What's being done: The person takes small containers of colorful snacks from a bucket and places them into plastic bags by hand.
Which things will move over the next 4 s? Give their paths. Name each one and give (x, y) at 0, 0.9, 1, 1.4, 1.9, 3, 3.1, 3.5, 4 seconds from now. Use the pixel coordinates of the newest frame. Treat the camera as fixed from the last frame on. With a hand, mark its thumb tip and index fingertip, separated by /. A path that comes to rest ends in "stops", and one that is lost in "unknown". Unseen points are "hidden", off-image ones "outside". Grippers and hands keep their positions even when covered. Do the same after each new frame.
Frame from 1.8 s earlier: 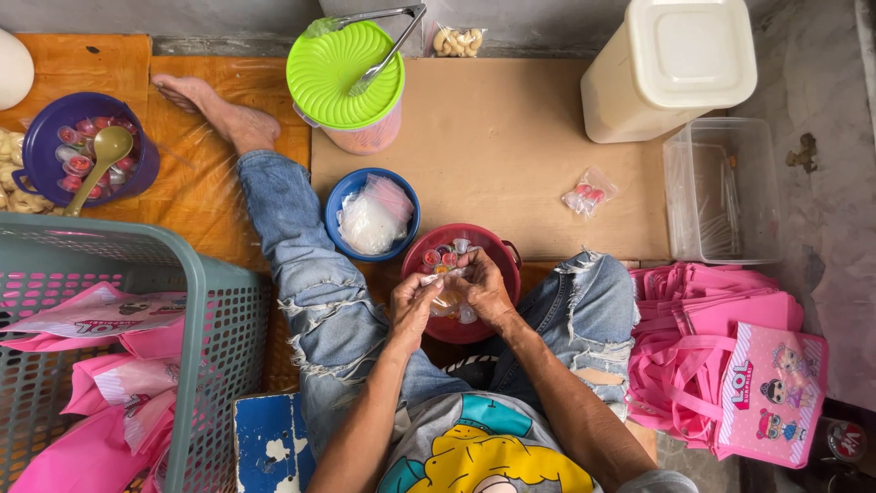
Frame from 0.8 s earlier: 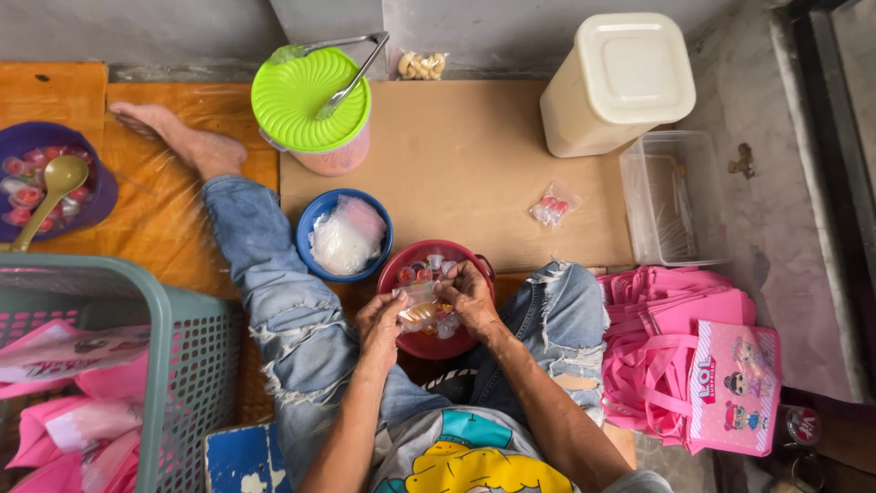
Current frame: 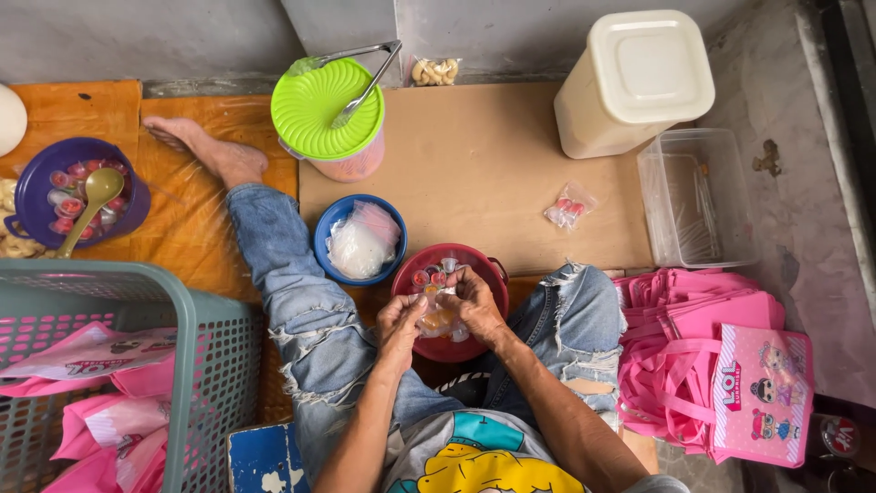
small clear plastic bag: (438, 312) (605, 221) (586, 219) stops
small clear plastic bag: hidden hidden hidden hidden hidden (442, 322) (440, 313) (414, 299) (387, 295)
left hand: (427, 298)/(424, 303) (408, 286)/(407, 283) (406, 275)/(400, 271) (364, 247)/(341, 239) (335, 232)/(337, 230) (428, 324)/(432, 322) (430, 315)/(427, 314) (424, 293)/(427, 302) (405, 290)/(398, 290)
right hand: (437, 297)/(446, 285) (642, 216)/(633, 235) (625, 231)/(636, 244) (576, 244)/(598, 240) (561, 237)/(585, 228) (444, 313)/(454, 318) (450, 310)/(462, 313) (443, 295)/(438, 283) (448, 327)/(455, 314)

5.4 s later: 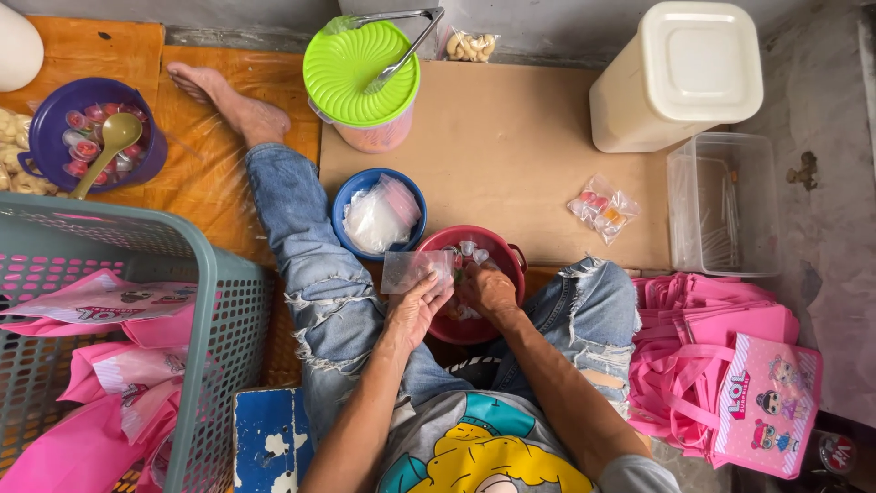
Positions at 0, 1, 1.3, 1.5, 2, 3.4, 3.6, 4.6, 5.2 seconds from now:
left hand: (437, 277)/(428, 270) (449, 278)/(442, 268) (429, 267)/(429, 262) (430, 266)/(434, 261) (431, 270)/(422, 260) (430, 267)/(413, 267) (430, 267)/(413, 267) (433, 268)/(411, 262) (430, 264)/(396, 258)
right hand: (464, 287)/(469, 278) (452, 291)/(447, 275) (446, 271)/(444, 272) (440, 282)/(442, 275) (451, 288)/(439, 280) (457, 304)/(452, 295) (459, 303)/(461, 296) (440, 271)/(440, 274) (438, 306)/(448, 300)

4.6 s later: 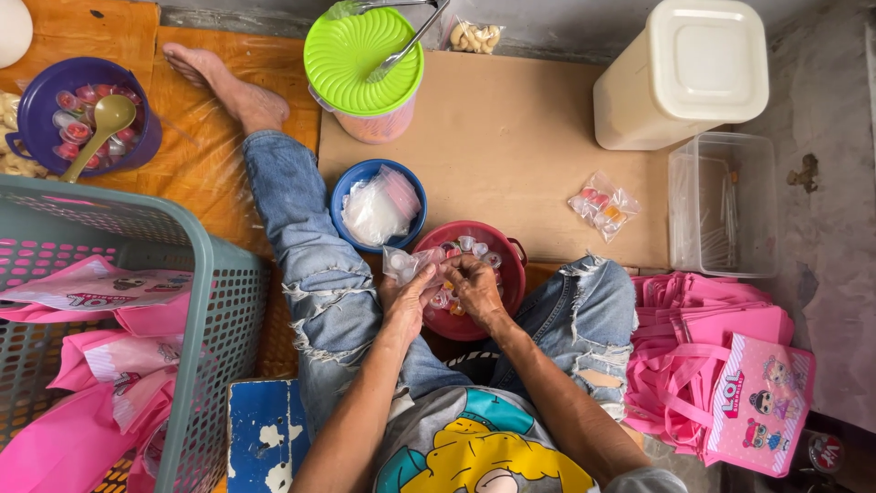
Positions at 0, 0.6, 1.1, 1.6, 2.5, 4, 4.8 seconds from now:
small clear plastic bag: (412, 267) (404, 267) (407, 265) (413, 265) (428, 264) (463, 300) (464, 300)
left hand: (435, 265)/(413, 257) (434, 260)/(398, 254) (435, 268)/(407, 255) (440, 271)/(412, 255) (424, 264)/(418, 256) (453, 279)/(452, 278) (459, 280)/(458, 282)
right hand: (443, 267)/(443, 271) (438, 302)/(448, 296) (438, 287)/(444, 280) (452, 271)/(450, 254) (451, 271)/(447, 268) (472, 276)/(477, 269) (466, 275)/(477, 264)

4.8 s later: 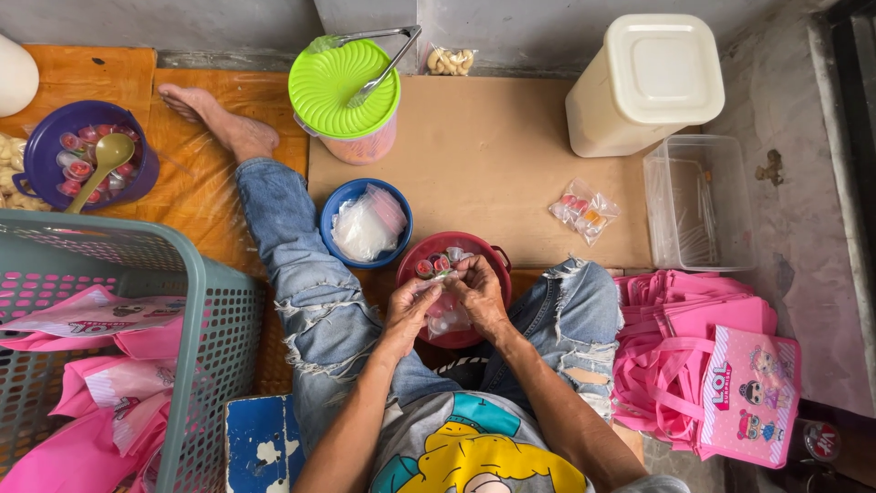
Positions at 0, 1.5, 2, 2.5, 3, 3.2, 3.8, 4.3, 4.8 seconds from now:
left hand: (440, 285)/(440, 287) (437, 295)/(437, 294) (441, 294)/(441, 291) (436, 296)/(438, 294) (426, 287)/(429, 290) (428, 286)/(431, 289) (428, 284)/(419, 286) (436, 287)/(417, 278) (434, 282)/(425, 276)
right hand: (446, 280)/(456, 269) (451, 296)/(462, 278) (449, 294)/(456, 282) (446, 299)/(452, 285) (462, 286)/(470, 277) (466, 281)/(475, 276) (440, 312)/(452, 304) (438, 322)/(442, 313) (455, 307)/(462, 298)

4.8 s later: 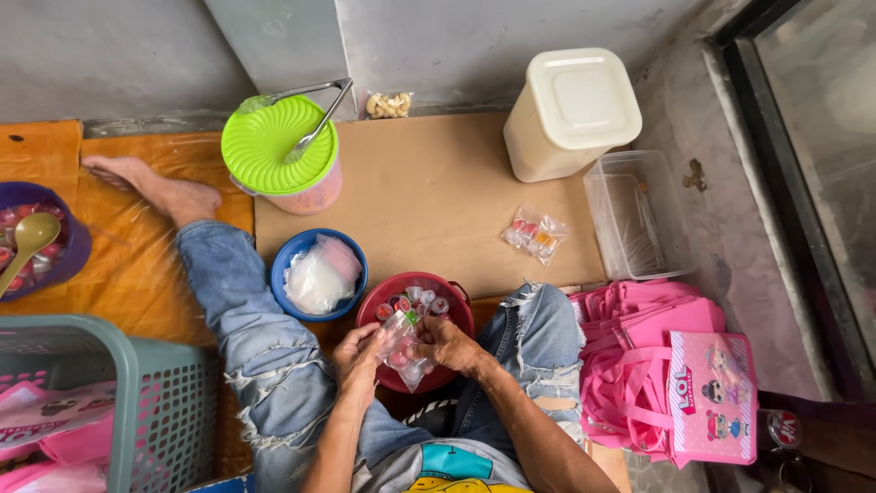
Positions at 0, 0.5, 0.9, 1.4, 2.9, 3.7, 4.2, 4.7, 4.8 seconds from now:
small clear plastic bag: (405, 348) (537, 256) (570, 242) stops
small clear plastic bag: hidden hidden hidden hidden (352, 286) (363, 334) (338, 337) stops
left hand: (382, 328)/(374, 323) (375, 332)/(360, 329) (375, 332)/(365, 326) (337, 271)/(326, 270) (361, 306)/(352, 296) (388, 345)/(378, 337) (349, 327)/(345, 333) (343, 324)/(341, 331) (342, 324)/(340, 331)
right hand: (405, 351)/(412, 340) (547, 245)/(546, 247) (523, 260)/(542, 253) (480, 285)/(497, 266) (379, 304)/(384, 302) (390, 346)/(403, 335) (415, 319)/(416, 314) (391, 329)/(391, 318) (389, 329)/(391, 323)

